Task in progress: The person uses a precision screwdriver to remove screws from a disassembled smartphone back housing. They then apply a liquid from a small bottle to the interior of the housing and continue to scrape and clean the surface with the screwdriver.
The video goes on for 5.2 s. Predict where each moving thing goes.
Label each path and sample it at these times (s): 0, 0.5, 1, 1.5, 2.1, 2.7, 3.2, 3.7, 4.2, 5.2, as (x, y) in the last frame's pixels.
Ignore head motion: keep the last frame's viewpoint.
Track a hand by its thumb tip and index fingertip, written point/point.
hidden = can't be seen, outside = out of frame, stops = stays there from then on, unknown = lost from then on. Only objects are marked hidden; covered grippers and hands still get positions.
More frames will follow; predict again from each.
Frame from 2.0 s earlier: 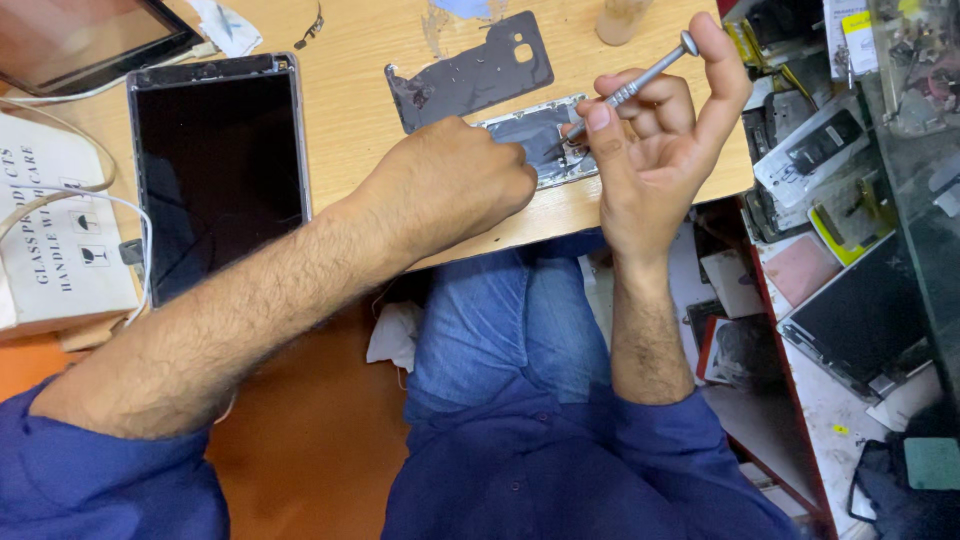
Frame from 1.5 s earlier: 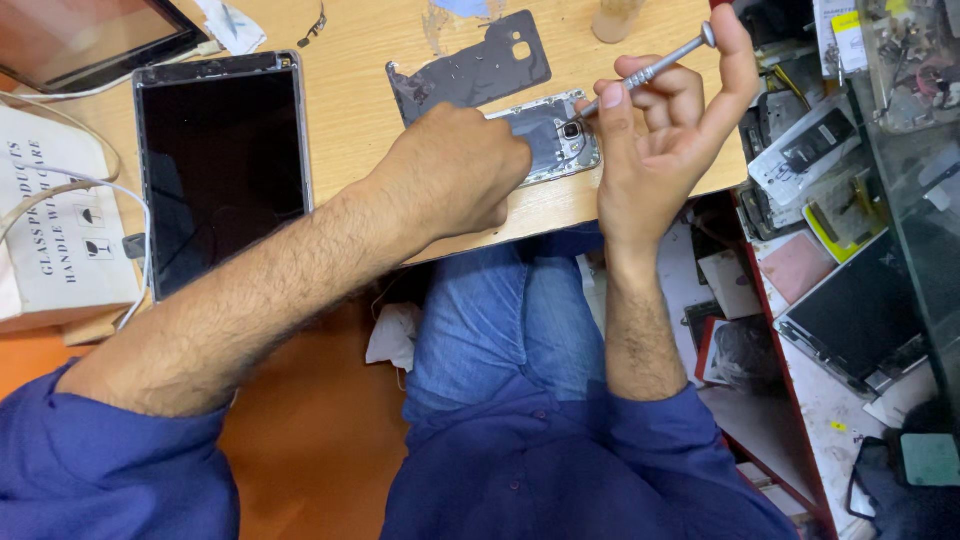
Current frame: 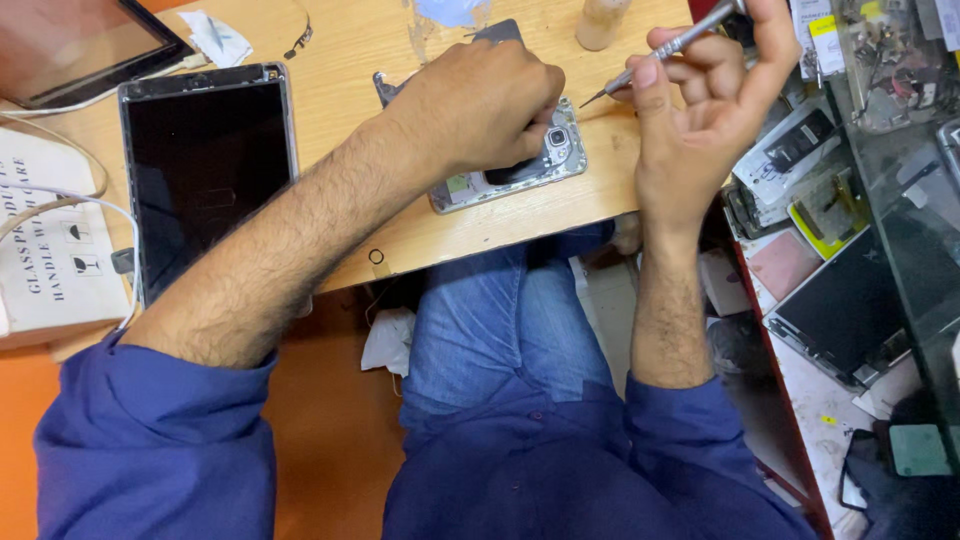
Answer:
silver precision screwdriver: (660, 56) (659, 57) (653, 56) (655, 55) (597, 56) (448, 61) (424, 85) (430, 80) stops
left hand: (529, 129)/(519, 122) (532, 116)/(537, 104) (536, 124)/(541, 89) (532, 106)/(536, 72) unknown
right hand: (637, 60)/(747, 9) (651, 59)/(758, 9) (649, 57)/(761, 10) (655, 56)/(763, 8) (587, 66)/outside (450, 94)/(461, 6) (428, 95)/(419, 45) (434, 70)/(431, 30) (444, 63)/(444, 26) (435, 63)/(431, 25)

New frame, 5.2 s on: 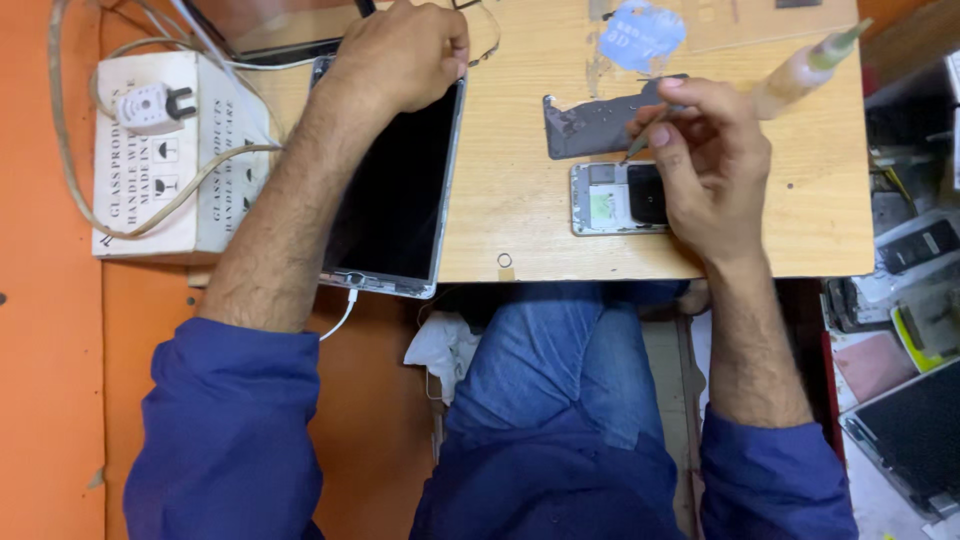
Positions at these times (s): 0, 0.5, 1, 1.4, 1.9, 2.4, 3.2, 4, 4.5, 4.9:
silver precision screwdriver: (646, 133) (639, 138) (629, 123) (633, 129) (636, 126) (629, 121) (653, 130) (642, 116) (635, 129) (648, 127)
left hand: (462, 63)/(457, 56) (443, 57)/(443, 55) (571, 262)/(558, 229) (514, 176)/(507, 174) (451, 53)/(438, 51) (457, 50)/(443, 46) (508, 14)/outside unknown
right hand: (648, 121)/(666, 89) (634, 126)/(655, 94) (626, 121)/(643, 87) (634, 120)/(648, 86) (635, 119)/(653, 97) (642, 119)/(648, 94) (657, 115)/(677, 75) (638, 115)/(660, 77) (644, 120)/(656, 86) (635, 127)/(653, 96)

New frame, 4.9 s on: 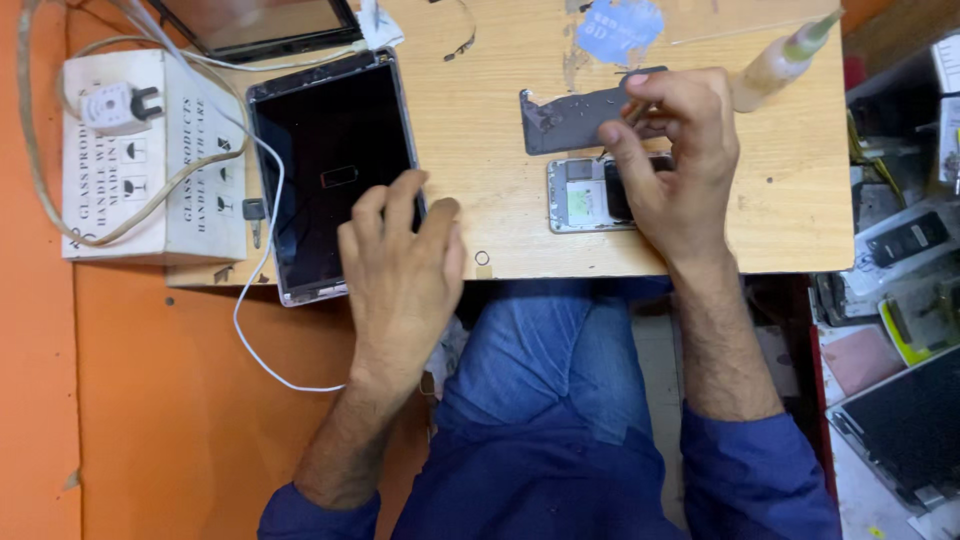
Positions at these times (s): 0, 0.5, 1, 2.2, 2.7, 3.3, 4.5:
silver precision screwdriver: (627, 120) (636, 117) (720, 110) (737, 119) (728, 121) (641, 188) (596, 198)
left hand: (462, 233)/(452, 208) (573, 188)/(556, 181) (608, 166)/(601, 144) (588, 128)/(593, 87) (590, 85)/(595, 67) (586, 246)/(572, 168) (577, 239)/(569, 172)
right hand: (615, 120)/(631, 87) (627, 124)/(657, 72) (697, 116)/(773, 71) (712, 120)/(795, 80) (706, 117)/(793, 71) (624, 200)/(688, 138) (609, 200)/(624, 168)

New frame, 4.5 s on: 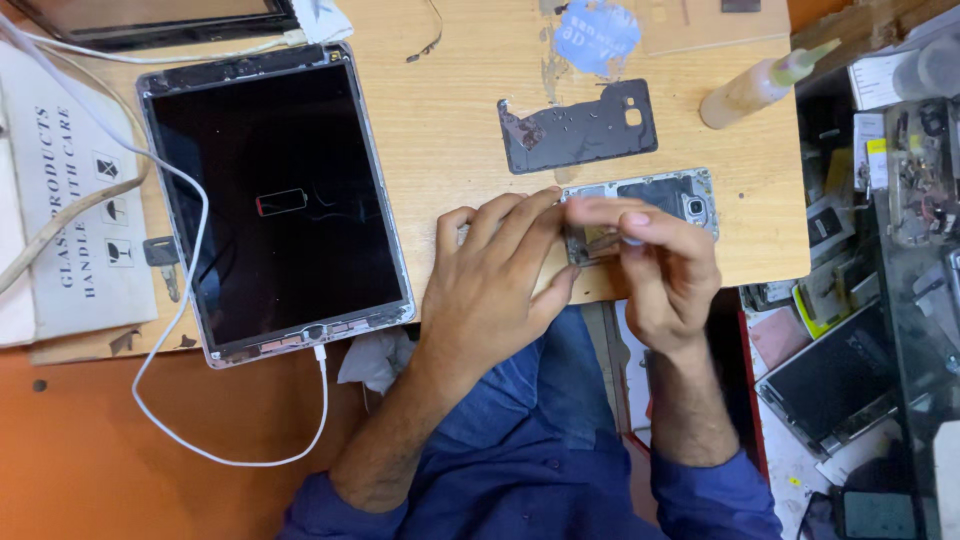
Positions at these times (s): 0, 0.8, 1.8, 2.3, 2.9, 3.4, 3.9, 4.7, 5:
silver precision screwdriver: (606, 241) (617, 237) (699, 173) (697, 173) (709, 174) (716, 174) (708, 175) stops
left hand: (570, 274)/(568, 205) (575, 277)/(570, 207) (571, 251)/(567, 238) (579, 237)/(573, 237) (578, 238)/(571, 226) (584, 239)/(571, 219) (578, 249)/(565, 221) stops
right hand: (614, 240)/(644, 216) (614, 249)/(656, 218) (668, 184)/(774, 136) (672, 181)/(767, 135) (683, 182)/(770, 131) stops

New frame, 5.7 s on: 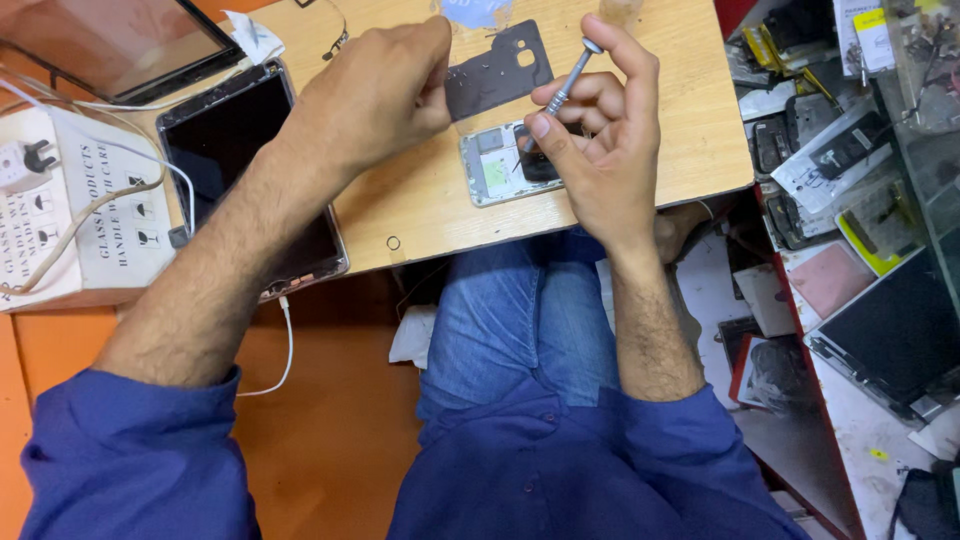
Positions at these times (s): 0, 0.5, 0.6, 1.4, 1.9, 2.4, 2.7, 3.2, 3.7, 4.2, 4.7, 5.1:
silver precision screwdriver: (554, 106) (508, 126) (477, 127) (437, 177) (444, 160) (432, 164) (434, 156) (425, 169) stops
left hand: (438, 93)/(430, 76) (398, 167)/(391, 155) (401, 209)/(392, 196) (451, 218)/(420, 195) (455, 219)/(422, 191) (455, 218)/(420, 192) (453, 219)/(422, 152) (455, 218)/(424, 153) (460, 220)/(425, 154) (457, 220)/(420, 151) stops
right hand: (537, 118)/(601, 38) (502, 136)/(539, 61) (480, 141)/(499, 70) (452, 191)/(420, 153) (464, 171)/(425, 124) (466, 171)/(396, 137) (460, 180)/(397, 122) (452, 188)/(394, 156) (437, 182)/(402, 151) (446, 178)/(403, 150) (451, 176)/(408, 145) (448, 175)/(410, 144)

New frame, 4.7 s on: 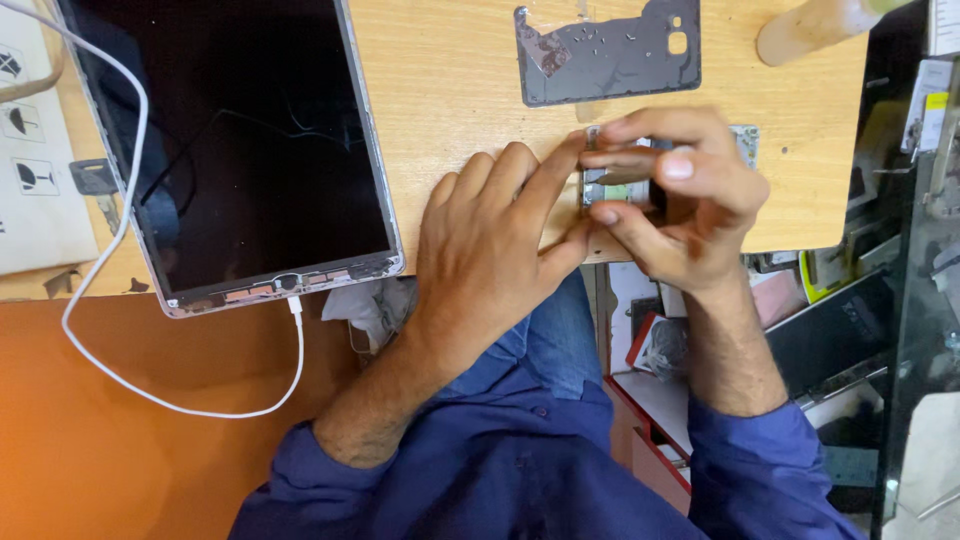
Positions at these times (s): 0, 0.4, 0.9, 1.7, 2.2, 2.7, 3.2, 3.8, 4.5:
silver precision screwdriver: (627, 174) (627, 175) (637, 176) (651, 162) (688, 147) (757, 99) (758, 102) (765, 109) (764, 111)
left hand: (582, 233)/(576, 130) (586, 227)/(582, 133) (589, 232)/(582, 135) (602, 233)/(594, 145) (614, 219)/(610, 181) (606, 148)/(587, 143) (607, 145)/(587, 140) (603, 144)/(581, 134) (598, 139)/(582, 129)
right hand: (614, 182)/(667, 160) (618, 183)/(675, 160) (616, 175)/(679, 150) (637, 171)/(705, 133) (661, 159)/(758, 104) (734, 106)/(834, 58) (737, 107)/(834, 61) (745, 114)/(841, 64) (748, 116)/(843, 59)

